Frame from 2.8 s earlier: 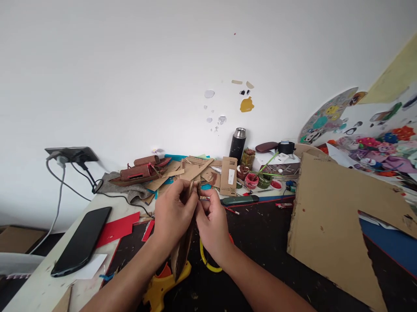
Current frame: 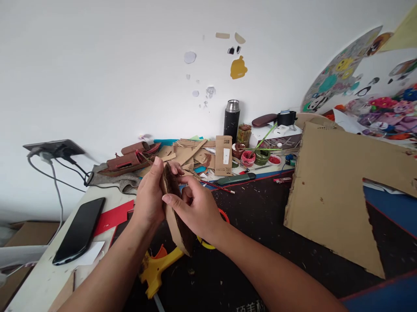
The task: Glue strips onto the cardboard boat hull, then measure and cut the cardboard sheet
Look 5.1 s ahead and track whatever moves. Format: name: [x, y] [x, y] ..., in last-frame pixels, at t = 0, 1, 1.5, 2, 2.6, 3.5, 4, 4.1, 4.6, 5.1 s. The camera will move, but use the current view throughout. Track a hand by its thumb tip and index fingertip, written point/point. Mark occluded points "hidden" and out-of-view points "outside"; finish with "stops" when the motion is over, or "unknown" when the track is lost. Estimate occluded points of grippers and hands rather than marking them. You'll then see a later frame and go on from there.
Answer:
brown cardboard boat hull: [175, 213] [173, 212] [180, 202] [179, 203] [180, 205] stops
left hand: [161, 154]/[175, 173] [162, 155]/[178, 157] unknown
right hand: [163, 196]/[170, 184] [167, 195]/[170, 186] [175, 184]/[180, 180] [180, 180]/[180, 178] [187, 177]/[188, 174] [189, 174]/[194, 177] [186, 172]/[194, 177] stops

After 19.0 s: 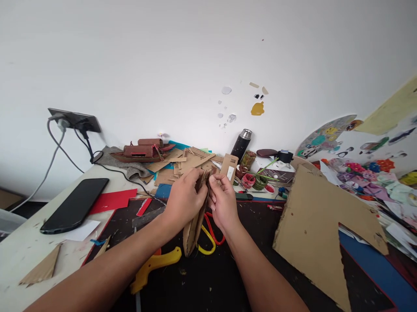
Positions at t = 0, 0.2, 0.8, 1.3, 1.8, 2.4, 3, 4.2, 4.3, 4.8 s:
right hand: [211, 175]/[213, 182] [211, 175]/[212, 182] [211, 176]/[212, 183] [210, 176]/[210, 182] [210, 176]/[212, 184] [210, 175]/[213, 186] [212, 175]/[211, 190] [208, 177]/[209, 180] stops

